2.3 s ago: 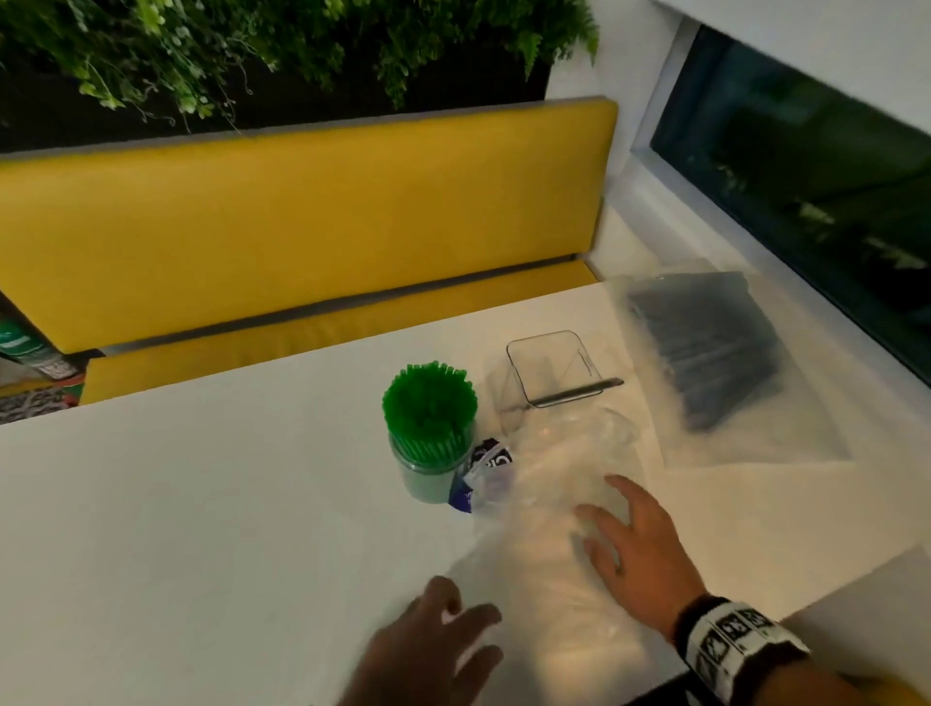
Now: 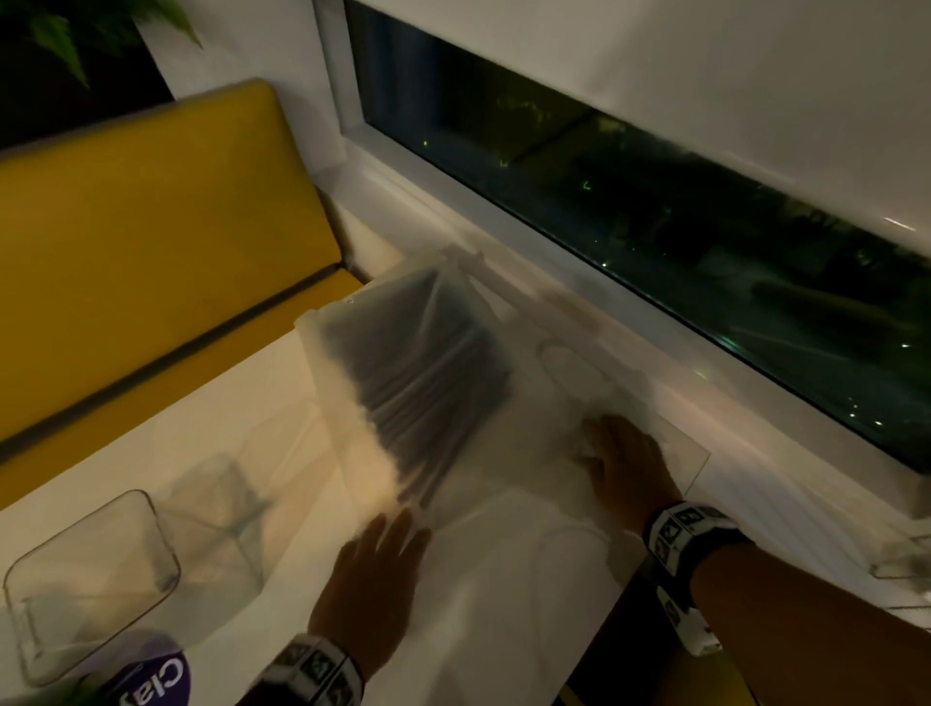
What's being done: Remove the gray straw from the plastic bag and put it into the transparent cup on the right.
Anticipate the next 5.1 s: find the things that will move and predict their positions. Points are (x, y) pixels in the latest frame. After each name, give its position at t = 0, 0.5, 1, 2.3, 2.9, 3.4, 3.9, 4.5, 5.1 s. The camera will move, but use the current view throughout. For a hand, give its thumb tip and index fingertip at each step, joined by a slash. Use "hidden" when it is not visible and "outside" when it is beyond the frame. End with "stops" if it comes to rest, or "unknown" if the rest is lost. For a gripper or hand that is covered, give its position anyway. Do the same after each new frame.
clear crinkled plastic bag: (589, 429) outside stops
frosted plastic zip bag: (422, 390) hidden hidden outside outside outside outside outside outside

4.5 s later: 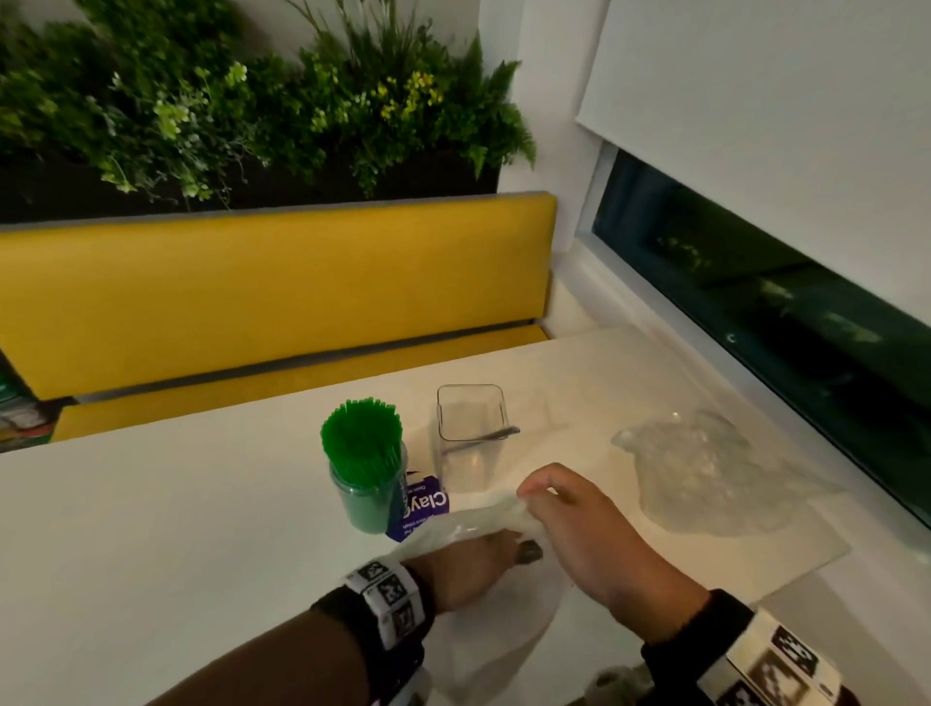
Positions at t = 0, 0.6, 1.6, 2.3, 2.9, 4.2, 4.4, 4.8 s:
frosted plastic zip bag: (495, 619) (483, 573) (458, 584) (455, 571) (424, 514) (487, 589) (476, 610) (457, 588)
bunch of wrapped gray straws: hidden hidden (474, 515) (478, 392) (490, 381) stops
bunch of wrapped gray straws: hidden hidden hidden hidden hidden (484, 547) (522, 487) (481, 339)
left hand: (533, 569)/(530, 578) (483, 552)/(481, 528) (493, 541)/(487, 540) (499, 393)/(475, 376) (496, 534)/(510, 534) (490, 575)/(499, 563) (547, 520)/(547, 515) (506, 319)/(502, 315)
right hand: (530, 490)/(511, 498) (508, 475)/(504, 479) (522, 510)/(511, 495) (532, 545)/(512, 553) (483, 491)/(489, 506) (551, 519)/(532, 523) (540, 521)/(526, 531) (541, 546)/(522, 561)

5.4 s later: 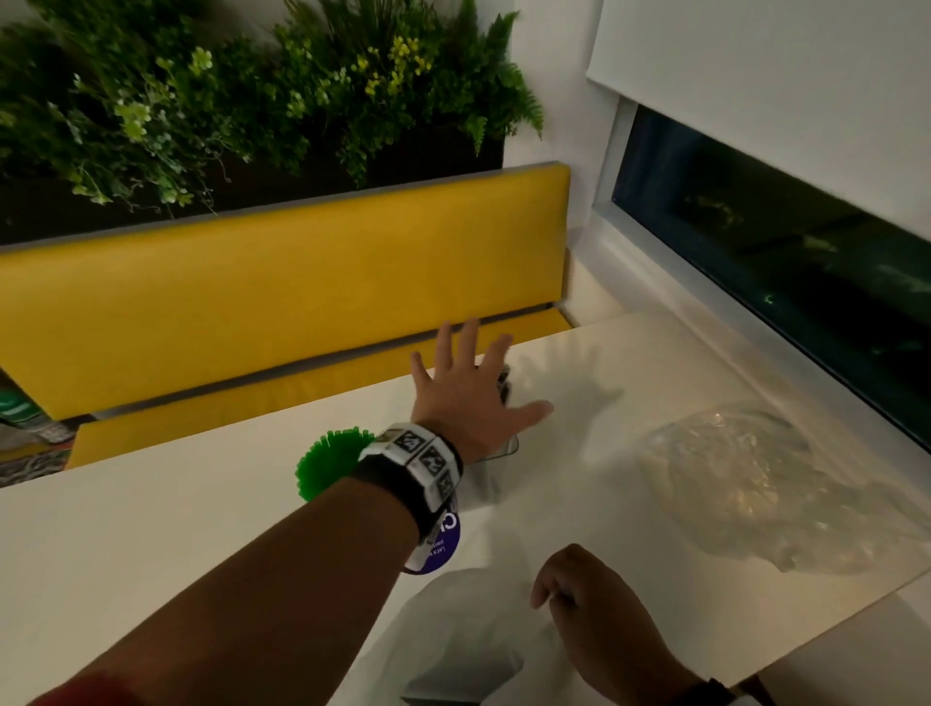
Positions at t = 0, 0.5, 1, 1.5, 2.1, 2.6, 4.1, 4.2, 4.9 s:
frosted plastic zip bag: (458, 640) (448, 644) (480, 659) outside outside (446, 705) (444, 650) stops
bunch of wrapped gray straws: (473, 408) (473, 438) (461, 429) (461, 429) (461, 429) (461, 429) hidden hidden hidden
bunch of wrapped gray straws: hidden hidden hidden hidden (497, 690) (495, 669) (430, 364) (445, 381) hidden
left hand: (546, 404)/(504, 341) (477, 391)/(472, 379) (497, 618)/(507, 592) outside/(486, 673) (512, 661)/(526, 634) (481, 671)/(492, 636) (456, 328)/(447, 323) (468, 342)/(460, 342) (526, 391)/(506, 337)
right hand: (562, 595)/(542, 618) (560, 596)/(537, 616) (501, 581)/(506, 585) (531, 617)/(511, 652) (519, 698)/(512, 631) (512, 649)/(523, 640) (517, 598)/(510, 515) (526, 572)/(511, 484) (540, 532)/(499, 465)

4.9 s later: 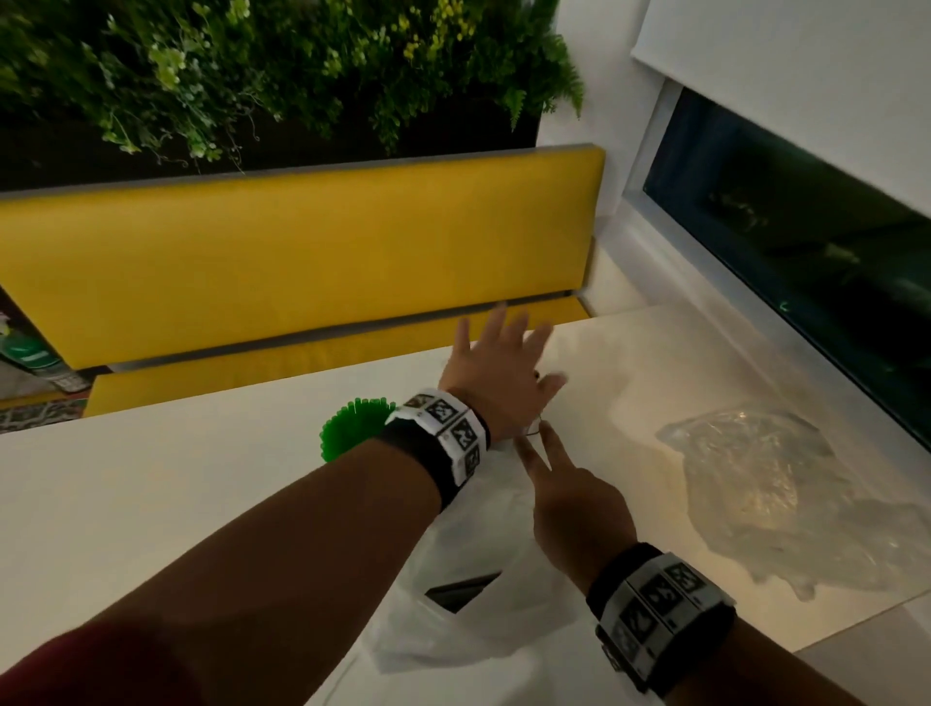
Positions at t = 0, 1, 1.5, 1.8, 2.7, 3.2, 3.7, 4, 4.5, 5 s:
frosted plastic zip bag: (465, 582) (487, 609) (489, 650) (499, 677) outside (505, 666) (511, 584) stops
bunch of wrapped gray straws: hidden hidden hidden (524, 649) (510, 611) (490, 441) (487, 358) (506, 392) hidden hidden
left hand: (557, 372)/(540, 317) (524, 623)/(528, 591) (507, 615)/(508, 646) (523, 632)/(515, 618) (491, 616)/(499, 614) (535, 437)/(534, 399) (516, 330)/(501, 325) (539, 387)/(476, 292) (541, 395)/(544, 353) (570, 423)/(561, 416)
right hand: (559, 514)/(522, 445) (511, 595)/(511, 547) (539, 620)/(542, 651) (556, 620)/(551, 665) (547, 589)/(537, 606) (559, 592)/(535, 543) (554, 495)/(522, 423) (547, 494)/(522, 425) (551, 500)/(522, 421) (554, 510)/(533, 421)

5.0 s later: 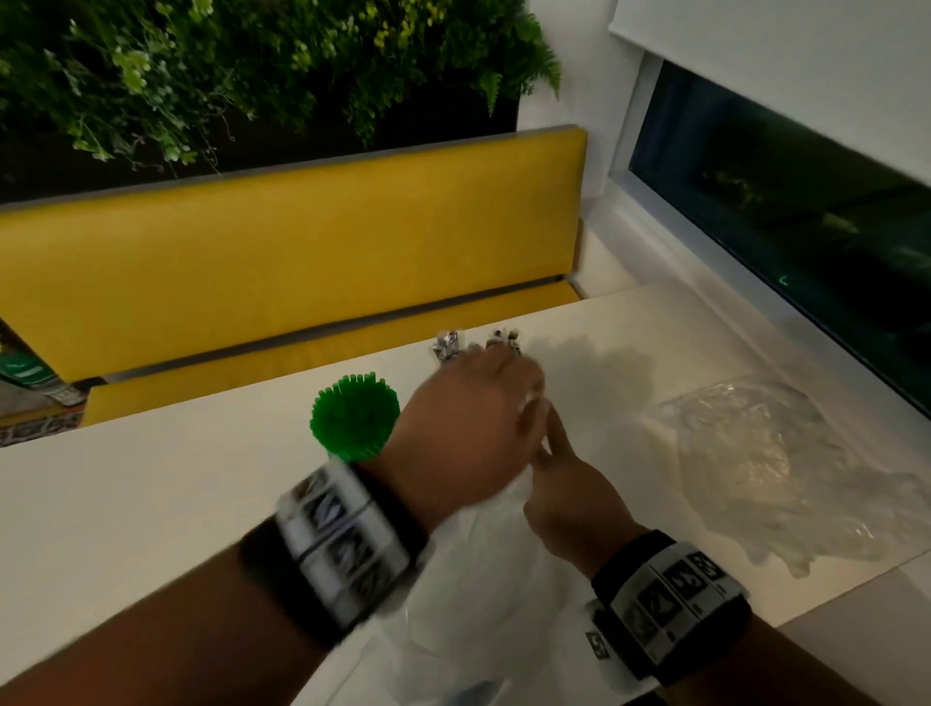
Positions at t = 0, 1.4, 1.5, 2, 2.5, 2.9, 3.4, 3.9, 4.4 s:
frosted plastic zip bag: (473, 597) (467, 613) (463, 597) (486, 597) (489, 595) (493, 561) stops
bunch of wrapped gray straws: hidden hidden hidden (450, 511) (419, 463) (437, 353) (454, 321) (483, 372) hidden
left hand: (544, 404)/(537, 397) (502, 547)/(514, 564) (480, 526)/(509, 541) (465, 521)/(463, 514) (459, 452)/(468, 438) (453, 296)/(454, 274) (452, 267)/(451, 260) (524, 377)/(464, 299) (547, 373)/(519, 325)
right hand: (541, 493)/(515, 406) (531, 574)/(525, 568) (526, 551)/(528, 559) (568, 563)/(572, 569) (555, 554)/(549, 551) (555, 450)/(548, 424) (505, 424)/(512, 430) (502, 423)/(509, 425) (515, 421)/(519, 421)

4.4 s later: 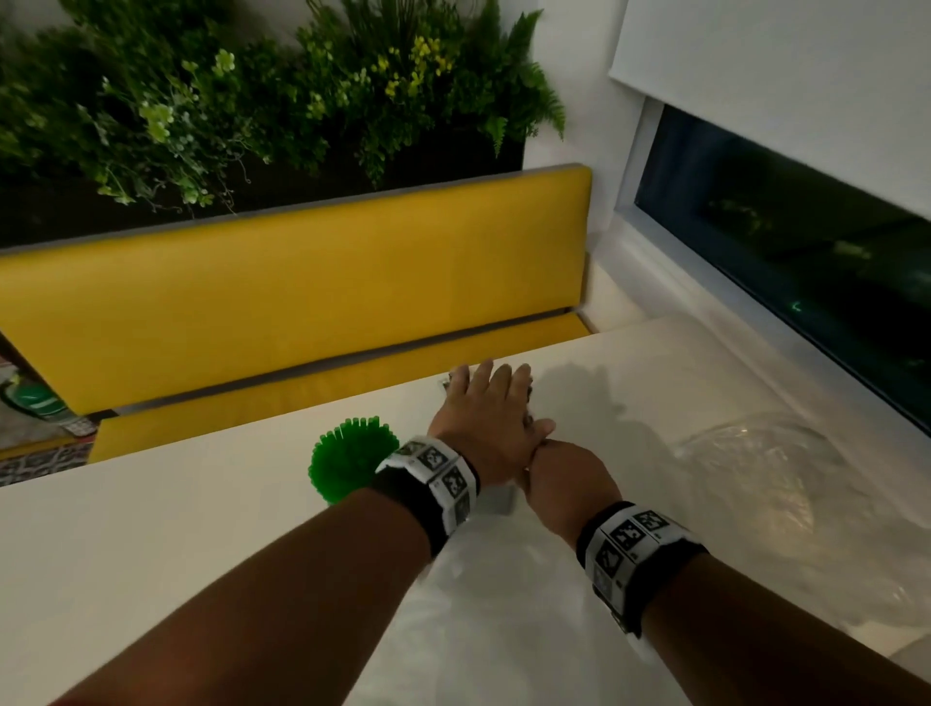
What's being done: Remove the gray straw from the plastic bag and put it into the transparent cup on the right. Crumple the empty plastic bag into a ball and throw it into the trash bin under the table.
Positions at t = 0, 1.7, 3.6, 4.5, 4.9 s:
clear crinkled plastic bag: (793, 509) (793, 509) hidden (608, 558) hidden
frosted plastic zip bag: (495, 619) (495, 619) hidden (685, 513) (636, 481)

